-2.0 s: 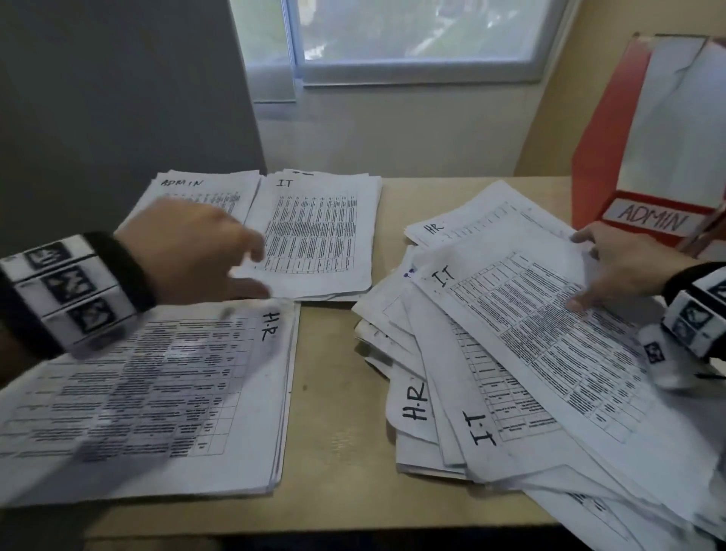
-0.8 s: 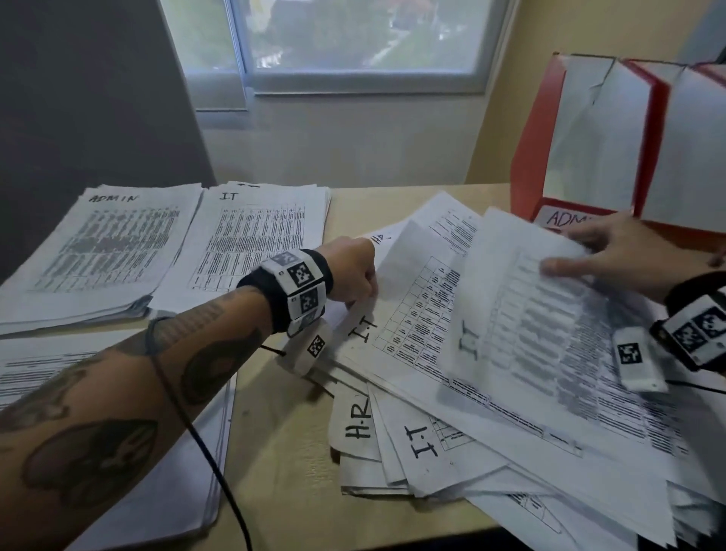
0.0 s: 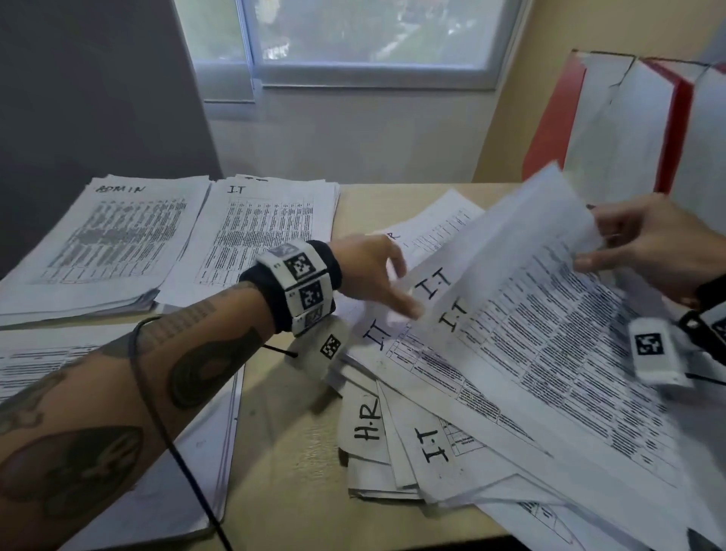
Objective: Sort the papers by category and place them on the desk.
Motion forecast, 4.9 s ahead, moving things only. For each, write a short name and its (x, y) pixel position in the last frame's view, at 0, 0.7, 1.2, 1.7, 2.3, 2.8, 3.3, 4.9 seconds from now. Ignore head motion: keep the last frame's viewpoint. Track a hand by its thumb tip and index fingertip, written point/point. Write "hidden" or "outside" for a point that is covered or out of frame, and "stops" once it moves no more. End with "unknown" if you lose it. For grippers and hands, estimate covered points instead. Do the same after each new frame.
first bunch of printed sheets marked IT: (567, 358) (576, 367) (565, 360) (548, 362) (533, 335) (516, 313) (529, 307) (501, 301)
left hand: (430, 318)/(405, 283) (369, 291)/(369, 296) (394, 312)/(387, 258) (412, 262)/(386, 294) (414, 287)/(409, 240) (427, 234)/(416, 257) (414, 232)/(401, 242) (424, 233)/(416, 238)
right hand: (566, 275)/(555, 241) (587, 264)/(574, 248) (545, 273)/(552, 262) (534, 265)/(542, 281) (560, 244)/(562, 213) (566, 226)/(565, 225) (590, 230)/(595, 224) (565, 226)/(571, 230)

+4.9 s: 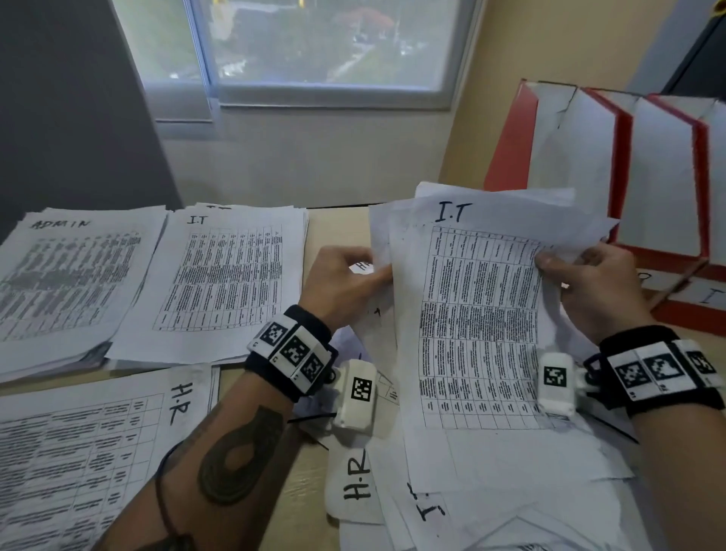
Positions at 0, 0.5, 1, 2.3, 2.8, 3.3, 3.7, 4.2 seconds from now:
first bunch of printed sheets marked IT: (482, 329) (533, 307) (580, 285) (495, 374) (487, 368) (486, 363) (476, 336) (479, 351)
left hand: (402, 266)/(394, 271) (380, 290)/(366, 287) (380, 278)/(376, 264) (389, 276)/(389, 283) (389, 265)/(383, 259) (380, 257)/(379, 263) (381, 268)/(386, 254) (409, 282)/(402, 269)

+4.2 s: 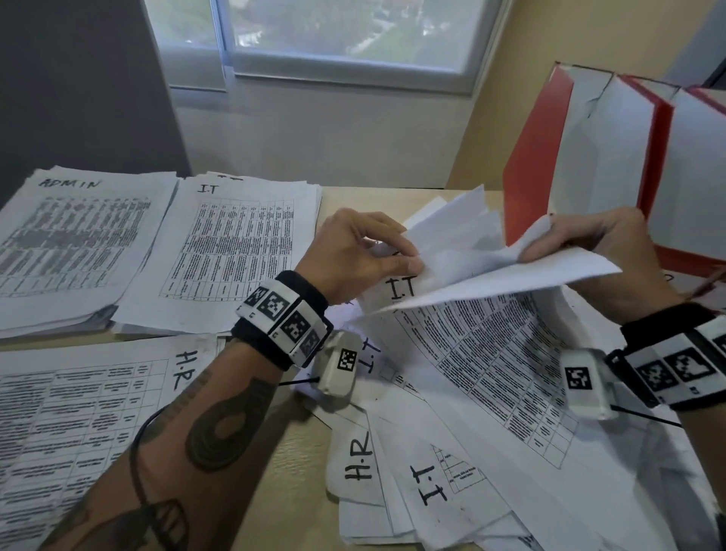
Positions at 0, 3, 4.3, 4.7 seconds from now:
first bunch of printed sheets marked IT: (493, 341) (533, 358) (558, 339) (544, 333)
left hand: (426, 265)/(419, 252) (420, 255)/(422, 248) (422, 232)/(416, 229) (424, 236)/(408, 255)
right hand: (511, 267)/(527, 260) (570, 235)/(580, 225) (638, 211)/(651, 199) (610, 221)/(613, 221)

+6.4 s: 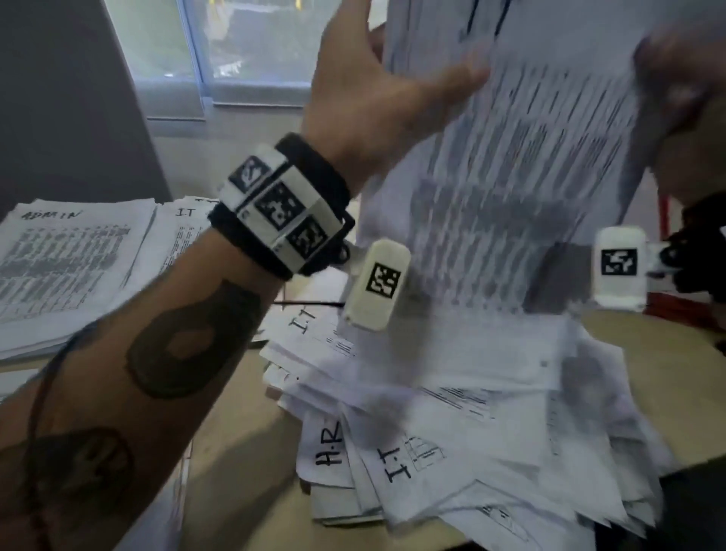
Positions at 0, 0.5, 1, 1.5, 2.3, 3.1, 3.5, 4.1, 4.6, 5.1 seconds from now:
first bunch of printed sheets marked IT: hidden (508, 232) (529, 176) (496, 187) (502, 170) (273, 145) (208, 245) (223, 257) (210, 255) (210, 255)
second bunch of printed sheets marked IT: hidden hidden (464, 380) (464, 380) (464, 380) (464, 380) (464, 380) (424, 357) (454, 279) (476, 290)

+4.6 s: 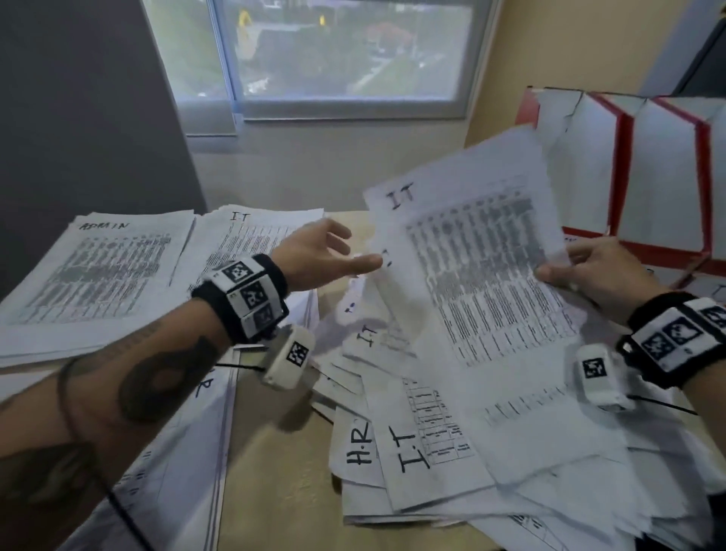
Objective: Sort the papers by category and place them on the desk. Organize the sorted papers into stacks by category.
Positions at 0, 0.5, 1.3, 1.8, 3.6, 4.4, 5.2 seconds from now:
second bunch of printed sheets marked IT: (482, 284) (505, 294) (510, 310) (511, 315) (542, 109) (522, 198) (262, 257)
third bunch of printed sheets marked IT: (442, 437) (442, 437) (442, 437) (442, 437) (442, 437) (442, 437) (485, 395)
left hand: (389, 257)/(352, 241) (419, 273)/(405, 263) (428, 241)/(411, 239) (410, 230)/(407, 231) (495, 143)/(472, 131) (459, 229)/(446, 222) (226, 261)/(200, 268)
right hand: (539, 274)/(538, 267) (551, 272)/(552, 262) (555, 266)/(556, 261) (572, 270)/(573, 255) outside (535, 227)/(548, 222) (472, 369)/(449, 306)

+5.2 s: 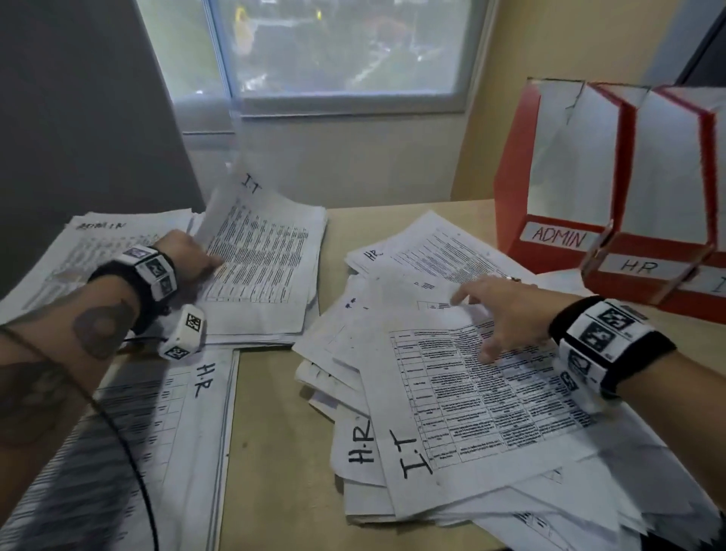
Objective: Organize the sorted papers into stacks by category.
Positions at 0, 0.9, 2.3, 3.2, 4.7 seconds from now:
second bunch of printed sheets marked IT: (261, 256) (254, 270) stops
third bunch of printed sheets marked IT: (488, 392) (491, 261) (476, 277) (476, 293) (476, 331)
left hand: (226, 259)/(200, 267) (366, 237)/(358, 227) (411, 224)/(402, 223) (421, 209)/(416, 213) (410, 204)/(422, 225)
right hand: (474, 366)/(451, 303) (537, 231)/(547, 223) (561, 226)/(572, 222) (558, 210)/(567, 206) (552, 216)/(552, 210)

